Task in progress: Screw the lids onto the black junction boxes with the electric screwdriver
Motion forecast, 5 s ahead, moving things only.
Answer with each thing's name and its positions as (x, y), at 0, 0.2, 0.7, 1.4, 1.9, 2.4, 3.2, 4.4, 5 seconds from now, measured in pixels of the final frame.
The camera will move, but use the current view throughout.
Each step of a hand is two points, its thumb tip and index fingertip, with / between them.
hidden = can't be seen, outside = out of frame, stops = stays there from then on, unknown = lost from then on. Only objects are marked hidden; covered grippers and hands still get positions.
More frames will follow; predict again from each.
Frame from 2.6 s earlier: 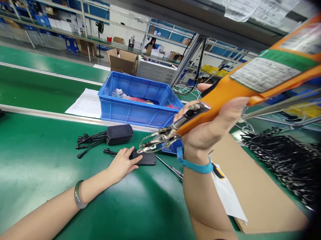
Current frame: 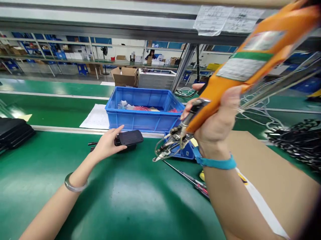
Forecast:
orange electric screwdriver: (231, 79) (199, 87) (178, 87) stops
stack of black junction boxes: (125, 146) (127, 144) (132, 159) (140, 172) (124, 159) (131, 163) (135, 163) (135, 165) (139, 159)
left hand: (126, 146)/(124, 125) (124, 136)/(123, 131) (122, 171)/(126, 141) (127, 175)/(133, 150) (114, 153)/(124, 154) unknown
right hand: (237, 84)/(196, 86) (200, 96)/(191, 91) (140, 181)/(145, 144) (142, 181)/(148, 154) (153, 159)/(141, 158) (145, 168)/(136, 162) (146, 170)/(145, 157) (139, 177)/(147, 155) (141, 171)/(149, 155)

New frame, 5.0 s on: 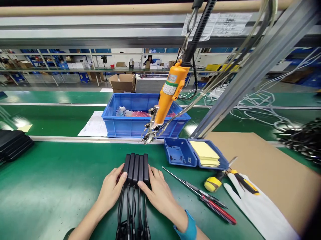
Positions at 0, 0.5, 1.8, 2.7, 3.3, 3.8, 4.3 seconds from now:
stack of black junction boxes: (136, 169) (133, 174) (131, 175) stops
left hand: (126, 173)/(126, 163) (131, 189)/(123, 162) (122, 191)/(126, 180) (120, 186)/(122, 172) (120, 188)/(122, 175) (119, 190)/(120, 180) (118, 189)/(118, 182)
right hand: (139, 182)/(148, 164) (142, 186)/(148, 159) (154, 170)/(147, 163) (146, 179)/(144, 164) (149, 177)/(145, 163) (149, 177)/(146, 162) (150, 180)/(146, 163)

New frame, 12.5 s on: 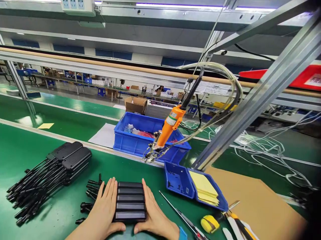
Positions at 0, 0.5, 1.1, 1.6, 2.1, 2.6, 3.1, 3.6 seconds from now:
orange electric screwdriver: (169, 127) (169, 127) (169, 128) (182, 123) (176, 125) (220, 116) (191, 131) (199, 140)
stack of black junction boxes: (130, 201) (141, 188) stops
left hand: (124, 230)/(119, 184) (137, 203)/(142, 183) (134, 199)/(143, 185) (135, 196)/(142, 184) stops
right hand: (133, 236)/(142, 181) (145, 178)/(156, 193) (165, 128)/(158, 126) (185, 120)/(169, 122) (175, 128)/(163, 131) (224, 118)/(189, 116) (193, 136)/(174, 135) (198, 148)/(175, 142)

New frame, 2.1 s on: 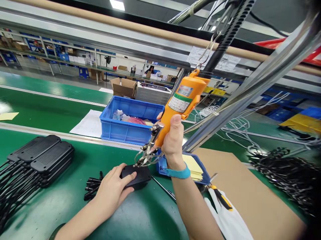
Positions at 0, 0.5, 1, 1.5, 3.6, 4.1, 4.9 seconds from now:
orange electric screwdriver: (176, 110) (247, 94) (197, 117) (206, 128) (168, 117) (175, 126) (194, 123)
stack of black junction boxes: (136, 179) (135, 178) (134, 178) (135, 178) (128, 179) (129, 178) (133, 180)
black junction box with cables: (136, 173) (135, 172) (133, 172) (135, 171) (128, 172) (129, 170) (109, 157)
left hand: (128, 186)/(135, 174) (130, 187)/(134, 173) (130, 185)/(133, 175) (130, 186)/(134, 173) (131, 187)/(129, 169) (128, 186)/(128, 165) (129, 191)/(132, 173)
right hand: (176, 113)/(158, 117) (259, 97)/(202, 96) (201, 124)/(174, 123) (209, 139)/(174, 131) (164, 122)/(143, 124) (172, 138)/(146, 133) (196, 130)/(170, 126)

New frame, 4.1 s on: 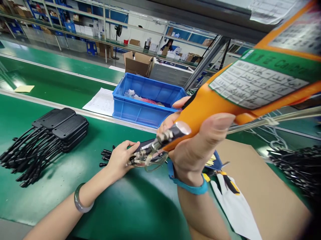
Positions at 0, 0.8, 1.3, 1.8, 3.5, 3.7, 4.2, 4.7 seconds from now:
orange electric screwdriver: (236, 93) (246, 98) (256, 110) (278, 75) (192, 73) (178, 79) (197, 85) (225, 86)
stack of black junction boxes: (141, 155) (144, 157) (146, 157) (147, 158) (147, 157) (148, 158) (149, 159) (142, 155)
black junction box with cables: (141, 149) (121, 135) stops
left hand: (140, 162)/(141, 143) (140, 166)/(144, 151) (140, 163)/(144, 150) (139, 163)/(144, 151) (140, 164)/(145, 150) (140, 165)/(144, 151) (140, 164)/(145, 150) (144, 164)/(141, 146)
right hand: (237, 106)/(182, 105) (251, 106)/(204, 103) (254, 122)/(207, 113) outside/(276, 44) (195, 77)/(165, 83) (177, 86)/(155, 94) (193, 92)/(167, 94) (232, 89)/(184, 91)

